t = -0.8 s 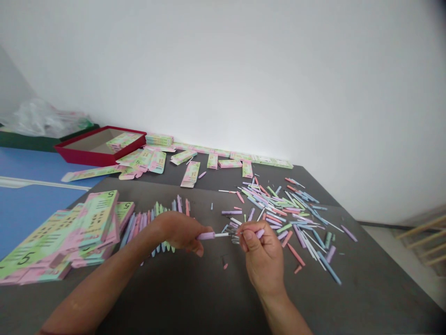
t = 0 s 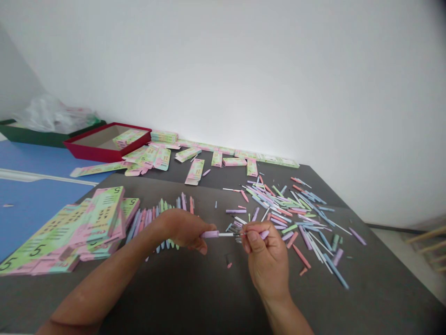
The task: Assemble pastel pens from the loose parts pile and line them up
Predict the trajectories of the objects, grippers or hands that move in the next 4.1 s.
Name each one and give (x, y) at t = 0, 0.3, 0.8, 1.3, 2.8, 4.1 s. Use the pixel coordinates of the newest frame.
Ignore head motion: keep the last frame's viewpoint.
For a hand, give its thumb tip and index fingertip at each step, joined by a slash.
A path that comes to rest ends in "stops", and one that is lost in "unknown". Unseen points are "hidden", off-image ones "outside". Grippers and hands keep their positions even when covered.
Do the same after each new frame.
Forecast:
purple pen tip section: (263, 235) (263, 235) (262, 236) (253, 242) (257, 232) (233, 239)
left hand: (201, 254)/(213, 234) (201, 255)/(212, 234) (200, 255)/(212, 235) (203, 258)/(213, 236) (200, 255)/(211, 238) (203, 260)/(209, 245)
right hand: (250, 232)/(250, 233) (252, 233)/(250, 234) (250, 233)/(250, 235) (240, 239)/(239, 238) (274, 230)/(263, 226) (232, 241)/(237, 246)

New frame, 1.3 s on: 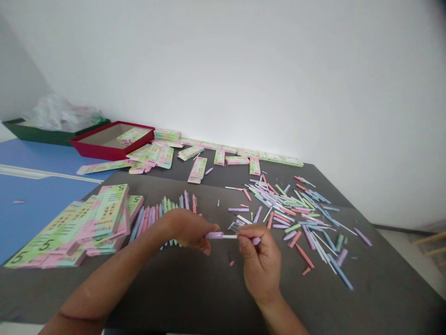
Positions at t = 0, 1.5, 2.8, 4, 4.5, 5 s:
purple pen tip section: (256, 241) (259, 231) (235, 238) (237, 239) (234, 239) (224, 227)
left hand: (205, 256)/(215, 234) (202, 253)/(213, 236) (205, 258)/(211, 243) (206, 259)/(215, 245) unknown
right hand: (242, 238)/(241, 237) (277, 229)/(266, 226) (235, 239)/(239, 245) (239, 247)/(244, 243) (240, 241)/(241, 246) (224, 245)/(221, 241)

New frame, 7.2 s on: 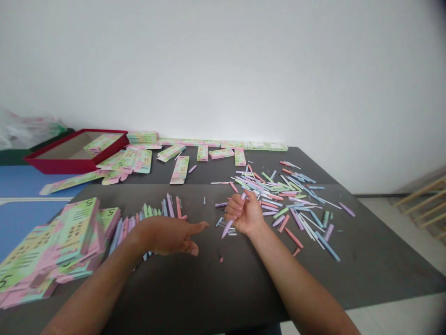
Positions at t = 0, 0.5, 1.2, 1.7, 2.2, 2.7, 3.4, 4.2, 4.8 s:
purple pen barrel with refill: (242, 198) (245, 196) (248, 195) (248, 196) (249, 195) (250, 195) (251, 195) stops
purple pen tip section: (227, 229) (229, 227) (230, 226) (230, 226) (230, 226) (231, 226) (232, 227) (235, 224) (232, 227)
left hand: (192, 251)/(206, 227) (194, 254)/(206, 229) (203, 261)/(216, 236) (207, 268)/(219, 235) (207, 270)/(219, 237) (205, 268)/(219, 237) (203, 265)/(221, 236) (203, 265)/(217, 239) (209, 271)/(220, 236)
right hand: (244, 188)/(244, 206) (247, 187)/(246, 204) (250, 187)/(249, 203) (250, 187)/(250, 204) (251, 187)/(250, 204) (251, 187)/(251, 204) (253, 187)/(253, 204) stops

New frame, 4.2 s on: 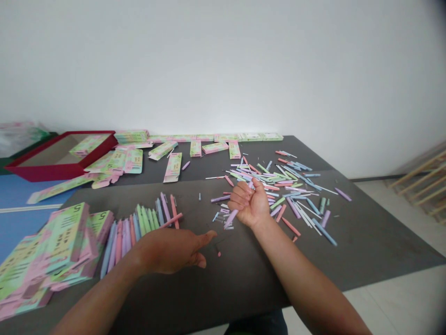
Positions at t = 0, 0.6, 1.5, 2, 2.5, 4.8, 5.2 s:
purple pen barrel with refill: (249, 186) (247, 187) (244, 190) (233, 190) (196, 196) (177, 206) (177, 206)
purple pen tip section: (231, 219) (227, 222) (223, 223) (221, 224) (209, 221) (176, 225) (176, 225)
pink pen barrel: (171, 221) (171, 221) (171, 221) (171, 221) (171, 221) (211, 223) (201, 238)
left hand: (200, 261)/(213, 234) (206, 267)/(216, 231) (203, 271)/(212, 233) (198, 269)/(208, 229) (161, 280)/(181, 236) (210, 253)/(213, 221) (195, 266)/(198, 246)
right hand: (252, 177)/(251, 195) (249, 179)/(248, 197) (247, 180)/(246, 199) (236, 184)/(232, 192) (193, 199)/(197, 203) (209, 225)/(212, 224) (200, 247)/(199, 239)

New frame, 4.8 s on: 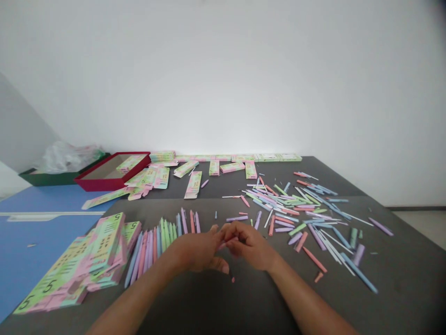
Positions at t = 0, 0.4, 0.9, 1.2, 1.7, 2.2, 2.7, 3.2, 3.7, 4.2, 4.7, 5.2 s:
pink pen barrel: (227, 243) (218, 257) (209, 277) (214, 280) (215, 287) (214, 287) (213, 289) (214, 302) (214, 305) (215, 299) (216, 301) (220, 307)
white pen refill: (232, 196) (232, 196) (232, 196) (232, 196) (232, 196) (232, 196) (230, 198) (229, 209) (232, 214) stops
left hand: (225, 275)/(229, 242) (210, 288)/(213, 266) (195, 301)/(216, 252) (203, 306)/(220, 254) (204, 314)/(222, 262) (202, 314)/(219, 264) (200, 317)/(218, 266) (199, 334)/(218, 276) outside/(217, 279) (198, 329)/(217, 278) (199, 330)/(219, 281) (201, 333)/(222, 285)
right hand: (226, 245)/(228, 244) (217, 267)/(216, 258) (249, 206)/(245, 207) (246, 200)/(248, 201) (250, 200)/(251, 201) (244, 199)/(246, 198) (236, 197)/(237, 198) (236, 208)/(235, 208) (247, 210)/(244, 209) (260, 200)/(259, 194) (263, 211)/(257, 203) (266, 218)/(261, 207)

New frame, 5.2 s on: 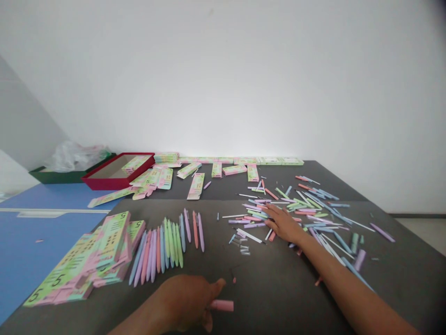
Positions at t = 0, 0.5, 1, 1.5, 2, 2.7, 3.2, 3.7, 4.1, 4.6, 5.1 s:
left hand: (203, 330)/(223, 284) (206, 330)/(228, 283) (206, 324)/(225, 281) (205, 324)/(226, 281) (207, 328)/(228, 282) outside/(227, 288) outside/(227, 289) outside/(225, 291) outside/(220, 292) outside/(220, 293) outside/(220, 293)
right hand: (267, 221)/(263, 209) (287, 207)/(284, 205) (278, 219)/(276, 216) (278, 219)/(276, 221) (270, 218)/(271, 219) (278, 212)/(271, 207) (280, 211)/(278, 209) (259, 218)/(254, 219) (246, 223)/(240, 220) (245, 221)/(239, 219) (264, 207)/(260, 206)

